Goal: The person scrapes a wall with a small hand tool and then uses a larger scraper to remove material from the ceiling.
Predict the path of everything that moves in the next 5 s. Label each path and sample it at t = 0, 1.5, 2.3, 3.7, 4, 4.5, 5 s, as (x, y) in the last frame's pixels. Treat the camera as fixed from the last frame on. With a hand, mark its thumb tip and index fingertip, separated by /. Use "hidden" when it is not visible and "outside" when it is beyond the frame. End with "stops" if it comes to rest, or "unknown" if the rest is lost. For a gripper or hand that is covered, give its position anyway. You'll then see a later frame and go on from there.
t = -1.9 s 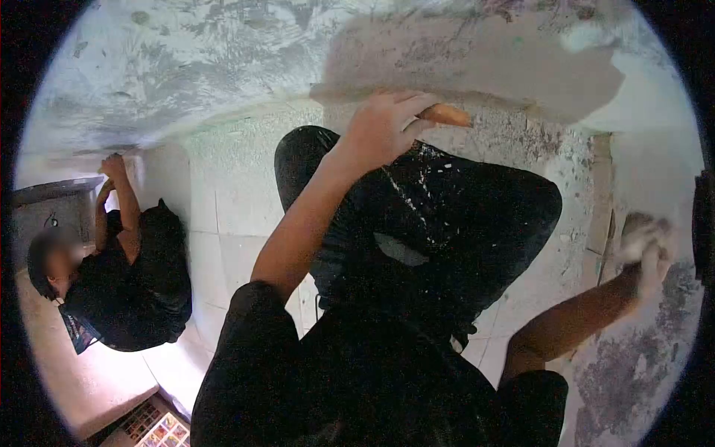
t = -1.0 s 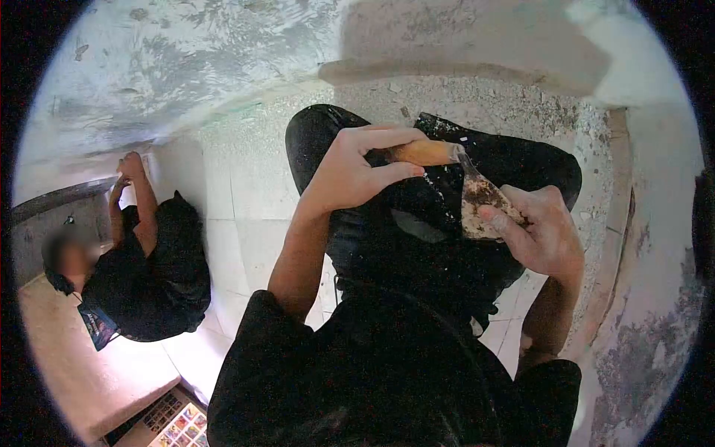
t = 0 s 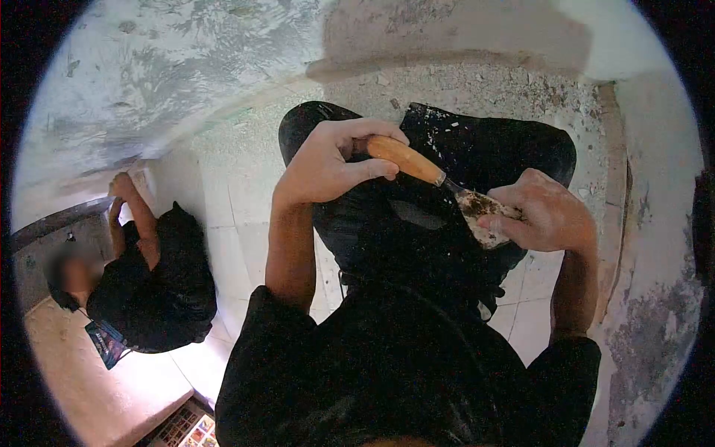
metal scraper with wooden handle: (449, 186) (410, 193) (620, 146) (657, 148) (636, 128) (542, 120) (460, 67)
left hand: (393, 168)/(399, 141) (385, 211)/(391, 197) (425, 140)/(432, 146) (325, 252)/(310, 242) (318, 252)/(306, 244) (347, 238)/(337, 225) (335, 244)/(328, 233)
right hand: (492, 221)/(501, 216) (523, 233)/(499, 189) (616, 147)/(619, 142) (662, 161)/(668, 149) (656, 152)/(656, 138) (548, 123)/(551, 125) (480, 67)/(492, 75)

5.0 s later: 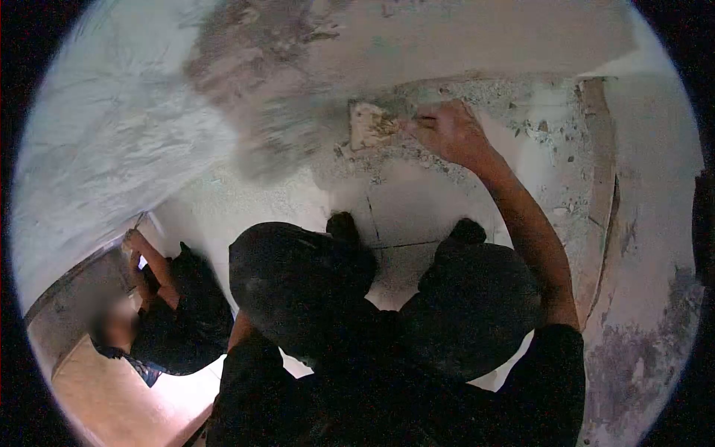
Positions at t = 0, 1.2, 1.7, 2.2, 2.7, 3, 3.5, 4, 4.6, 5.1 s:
left hand: (316, 282)/(309, 272) (198, 300)/(204, 275) (101, 437)/(89, 360) unknown

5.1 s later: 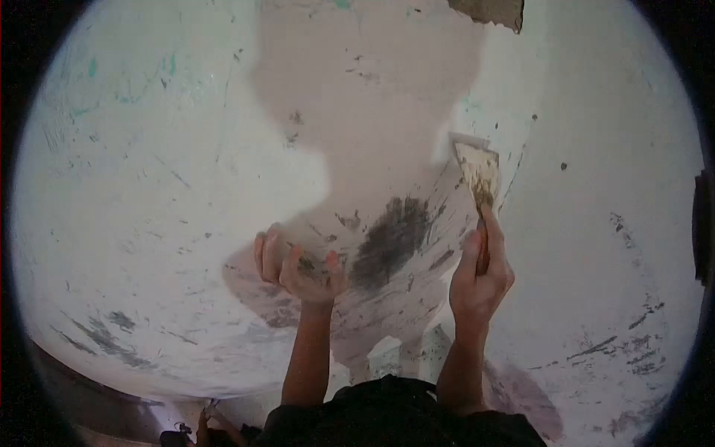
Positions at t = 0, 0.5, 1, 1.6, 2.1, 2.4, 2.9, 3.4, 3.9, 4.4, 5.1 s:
metal scraper with wooden handle: (484, 197) (497, 185) (510, 172) (503, 199) (487, 163) (475, 201) (466, 167) (456, 205) (498, 122) (503, 165) (514, 179)
left hand: (331, 252)/(298, 245) (325, 244)/(293, 239) (326, 258)/(299, 249) (334, 253)/(310, 245) (331, 262)/(312, 252) (338, 259)/(322, 249) (340, 263)/(315, 253) (339, 291)/(319, 276) (352, 294)/(329, 276) (437, 243)/(412, 220) (522, 234)/(520, 202)
right hand: (480, 217)/(489, 190) (492, 201)/(500, 175) (499, 197)/(507, 169) (491, 218)/(500, 190) (485, 206)/(491, 178) (469, 222)/(475, 196) (457, 181)/(465, 157) (457, 220)/(465, 195) (497, 182)/(499, 155) (506, 189)/(502, 164) (507, 205)/(511, 174)

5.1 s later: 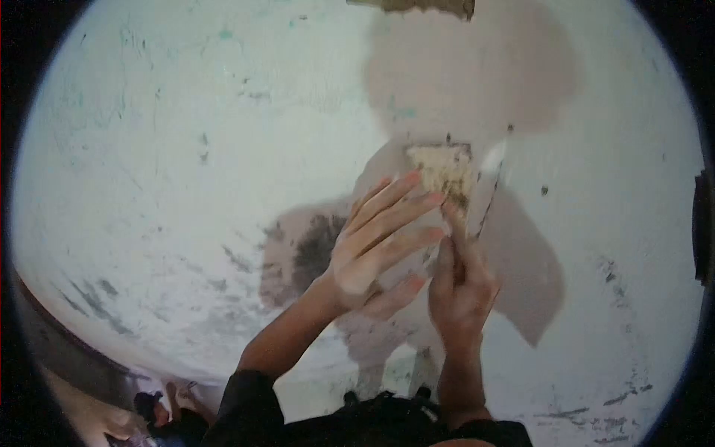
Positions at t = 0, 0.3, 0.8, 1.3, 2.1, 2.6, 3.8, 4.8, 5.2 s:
metal scraper with wooden handle: (454, 201) (452, 203) (461, 191) (442, 113) (468, 168) (473, 198) (452, 202) (421, 147) (359, 200)
left hand: (424, 273)/(434, 232) (363, 239)/(359, 196) (355, 319)/(349, 285) (353, 341)/(355, 304) (320, 338)/(323, 312) (319, 339)/(318, 314) (307, 337)/(312, 315) (214, 344)/(212, 320) (248, 327)/(252, 297)
right hand: (442, 233)/(449, 195) (445, 225)/(450, 190) (455, 233)/(460, 196) (439, 170)/(445, 137) (463, 214)/(464, 181) (472, 224)/(478, 197) (447, 228)/(454, 199) (413, 201)/(432, 158) (347, 257)/(349, 221)

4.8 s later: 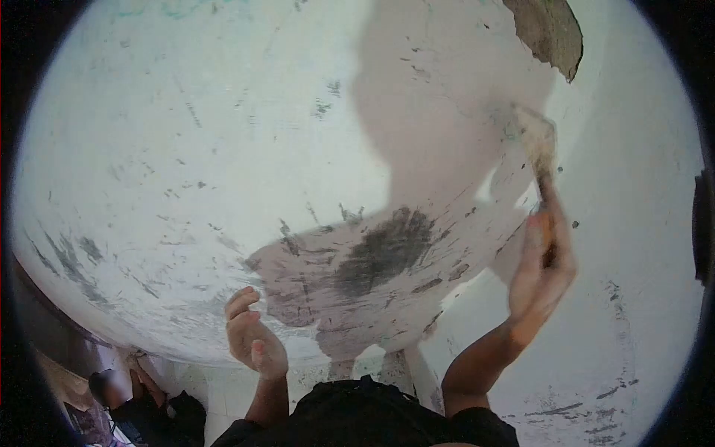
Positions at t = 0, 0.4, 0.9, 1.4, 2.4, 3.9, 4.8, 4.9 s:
metal scraper with wooden handle: (544, 179) (489, 207) (465, 217) (438, 219) (450, 191) (444, 185) (429, 183) (436, 231)
left hand: (259, 342)/(255, 311) (341, 325)/(342, 289) (455, 148)/(459, 171) (432, 144)/(430, 163) (206, 309)/(255, 326) (300, 339)/(326, 341) (340, 327)/(343, 325) (325, 323)/(332, 306)
right hand: (533, 219)/(545, 189) (459, 256)/(475, 224) (424, 312)/(443, 265) (377, 344)/(407, 330) (389, 302)/(423, 300) (391, 300)/(413, 297) (381, 312)/(423, 310) (390, 342)/(437, 331)

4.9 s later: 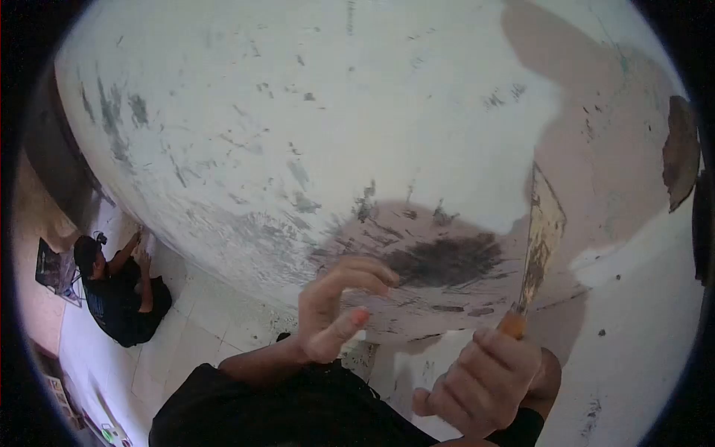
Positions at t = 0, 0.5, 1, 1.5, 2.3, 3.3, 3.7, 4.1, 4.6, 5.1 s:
metal scraper with wooden handle: (530, 285) (545, 271) (575, 274) (571, 273) (562, 268) (573, 278) (576, 268) (601, 236) (570, 247) (545, 270)
left hand: (373, 314)/(383, 298) (368, 317)/(388, 268) (349, 298)/(368, 271) (329, 300)/(348, 284) (347, 319)/(363, 318) (598, 244)/(590, 262) (596, 241)/(587, 260) (618, 222)/(603, 247) (580, 247)/(563, 274) (561, 260)/(540, 290)
right hand: (432, 367)/(474, 375) (428, 350)/(464, 354) (468, 342)/(496, 349) (494, 314)/(504, 333) (482, 305)/(493, 325) (546, 342)/(556, 313) (556, 305)/(537, 297) (566, 274)/(554, 251) (540, 293)/(537, 262) (519, 300)/(521, 274)

